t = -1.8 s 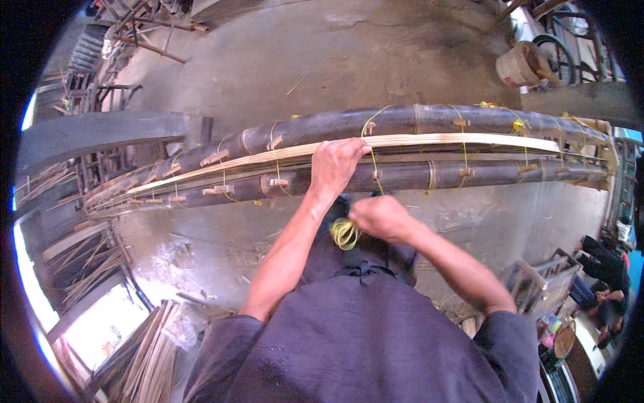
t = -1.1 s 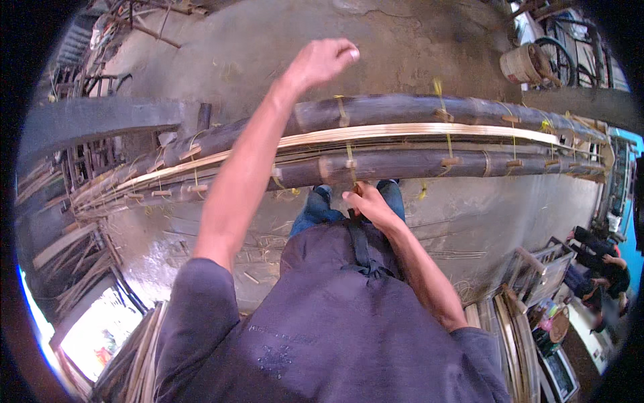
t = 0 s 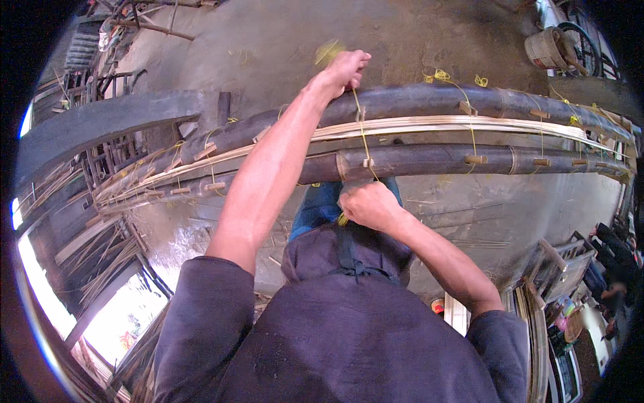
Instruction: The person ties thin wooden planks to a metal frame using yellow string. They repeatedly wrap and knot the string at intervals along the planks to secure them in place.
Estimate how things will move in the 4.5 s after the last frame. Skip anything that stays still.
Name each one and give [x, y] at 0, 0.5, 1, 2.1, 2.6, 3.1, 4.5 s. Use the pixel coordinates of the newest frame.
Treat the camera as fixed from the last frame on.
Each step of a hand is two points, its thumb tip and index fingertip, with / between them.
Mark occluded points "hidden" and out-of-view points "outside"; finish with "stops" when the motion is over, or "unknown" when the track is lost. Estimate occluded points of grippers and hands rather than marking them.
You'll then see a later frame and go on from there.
yellow string 9: [302, 175] [325, 209] [266, 115] [280, 143] stops
yellow string 10: [211, 169] [211, 169] [211, 169] [203, 177] [193, 115] [224, 158] [209, 167]
yellow string 11: hidden [177, 172] [177, 172] [177, 172] [177, 172] hidden [190, 167]
left hand: [370, 52]/[364, 69] [291, 148]/[295, 136] [302, 133]/[300, 135] [217, 145]/[223, 133] [232, 158]/[232, 155] [231, 84]/[238, 93] [188, 112]/[194, 124]
right hand: [352, 206]/[352, 202] [307, 195]/[310, 192] [272, 83]/[282, 99] [221, 205]/[225, 200] [194, 120]/[202, 133] [235, 226]/[234, 216] [203, 218]/[205, 214]

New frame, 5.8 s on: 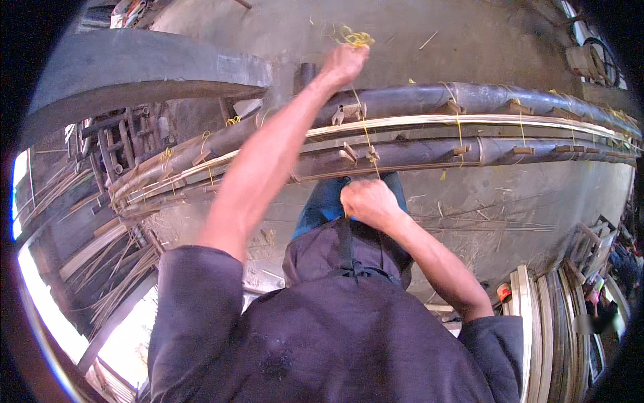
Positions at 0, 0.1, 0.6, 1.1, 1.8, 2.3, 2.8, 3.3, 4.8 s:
yellow string 13: hidden hidden [304, 137] [234, 117] [285, 139] stops
yellow string 14: [209, 173] [209, 173] [209, 173] [209, 173] [209, 173] [209, 173] [226, 160] [173, 188] [205, 164]
yellow string 15: hidden hidden [176, 174] [176, 174] [176, 174] [176, 174] [176, 174] [176, 174] [165, 198]
left hand: [378, 45]/[369, 57] [377, 55]/[370, 61] [225, 93]/[234, 86] [297, 128]/[297, 123] [270, 59]/[276, 69] [221, 99]/[228, 88] [230, 161]/[242, 155] [225, 154]/[226, 140] [176, 151]/[182, 146]
right hand: [350, 197]/[356, 196] [352, 192]/[352, 187] [329, 203]/[329, 201] [212, 102]/[223, 94] [298, 210]/[300, 206] [249, 199]/[259, 180] [263, 168]/[268, 168] [194, 187]/[200, 184] [181, 207]/[186, 206]

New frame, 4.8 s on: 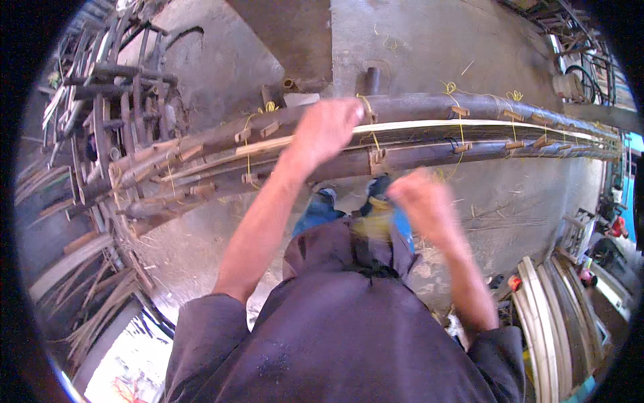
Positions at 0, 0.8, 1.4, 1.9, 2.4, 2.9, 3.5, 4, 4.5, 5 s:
yellow string 15: [375, 171] [380, 135] [355, 140] [355, 140] [355, 140] hidden hidden hidden hidden hidden
yellow string 16: [249, 159] [249, 159] [249, 159] [248, 113] [247, 155] [257, 154] [257, 154] [257, 154] [257, 154] hidden
yellow string 17: [172, 179] [172, 179] [172, 179] [172, 179] [172, 179] [172, 179] [172, 138] [199, 194] [188, 158] [248, 114]
left hand: [366, 107]/[359, 105] [372, 102]/[371, 110] [251, 94]/[253, 95] [261, 149]/[260, 147] [261, 84]/[254, 103] [174, 115]/[181, 108] [188, 168]/[191, 167] [180, 173]/[184, 172] [144, 43]/[163, 55] [219, 62]/[223, 52]
right hand: [383, 192]/[384, 193] [341, 208]/[348, 206] [268, 218]/[271, 203] [236, 74]/[254, 83] [242, 226]/[249, 225] [217, 205]/[219, 199] [126, 147]/[137, 143] [170, 229]/[181, 229] [185, 239]/[183, 232] [305, 290]/[316, 283]

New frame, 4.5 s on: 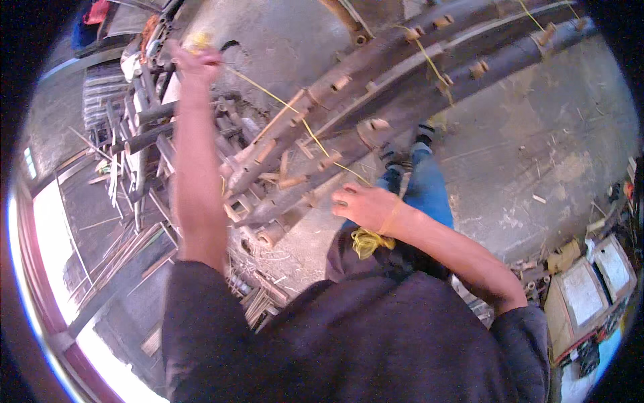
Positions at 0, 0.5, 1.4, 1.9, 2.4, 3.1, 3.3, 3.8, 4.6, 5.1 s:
long thin bamboo strip: hidden [601, 206] [535, 158] hidden hidden hidden hidden hidden hidden hidden
yellow string 17: [310, 131] [356, 60] hidden hidden hidden hidden hidden hidden hidden hidden
left hand: [189, 38]/[221, 39] [298, 14]/[293, 9] [572, 30]/[574, 19] [543, 203]/[543, 184] [612, 151]/[604, 152] [552, 62]/[543, 53] [470, 29]/[462, 23] [557, 6]/outside unknown
right hand: [352, 220]/[346, 213] [515, 223]/[523, 210] [525, 160]/[523, 164] unknown

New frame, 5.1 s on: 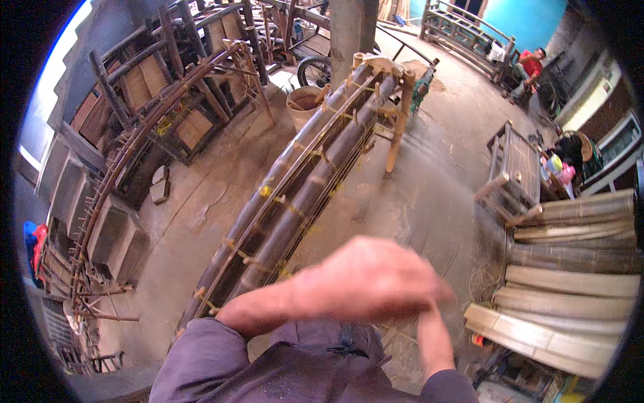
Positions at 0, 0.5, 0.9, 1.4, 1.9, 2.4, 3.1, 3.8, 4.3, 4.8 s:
long thin bamboo strip: [277, 191] [302, 177] [303, 170] [311, 181] [322, 177] [327, 161] [342, 130] [340, 118] [324, 153] [324, 153]
yellow string 2: hidden [357, 82] [357, 82] [357, 82] [361, 106] [337, 123] [348, 172] [367, 142] stops
left hand: [408, 307]/[428, 292] [343, 105]/[335, 106] [345, 90]/[339, 105] [351, 97]/[348, 99] [358, 101]/[355, 103] [358, 95]/[356, 100] [318, 92]/[311, 102] [378, 75]/[376, 80] [339, 65]/[343, 70] [296, 98]/[292, 104]
right hand: [416, 265]/[417, 262] [361, 123]/[359, 121] [368, 54]/[368, 60] [395, 105]/[390, 106] [362, 55]/[358, 56] [338, 76]/[341, 78] [414, 106]/[410, 105] [348, 61]/[342, 62] [404, 108]/[401, 108] [366, 83]/[365, 84]

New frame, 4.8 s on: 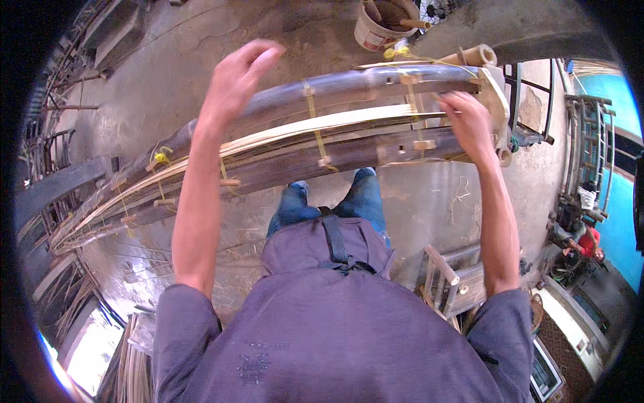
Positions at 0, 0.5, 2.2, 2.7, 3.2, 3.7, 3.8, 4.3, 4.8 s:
long thin bamboo strip: [277, 136] [224, 156] [166, 182] [172, 175] [182, 173] [136, 192] [134, 190] [137, 190] [132, 194]
yellow string 3: [316, 126] [418, 300] hidden hidden hidden hidden hidden [235, 155] [235, 155]
yellow string 4: [213, 160] [213, 160] [156, 174] [219, 172] [227, 150] [153, 235] hidden hidden hidden
yellow string 5: [160, 163] [160, 163] [160, 163] [160, 163] [160, 163] [155, 178] [141, 182] [181, 185] [171, 177]
left hand: [273, 54]/[274, 51] [317, 135]/[312, 128] [225, 167]/[224, 159] [222, 160]/[224, 159] [173, 32]/[188, 35] [165, 179]/[165, 172] [168, 180]/[168, 175] [165, 179]/[168, 174] [145, 106]/[151, 102]
right hand: [436, 117]/[436, 113] [298, 129]/[307, 125] [164, 177]/[165, 173] [220, 213]/[231, 211] [249, 257]/[233, 235] [138, 212]/[137, 207] [104, 190]/[105, 182] [171, 231]/[180, 231] [170, 261]/[160, 239]

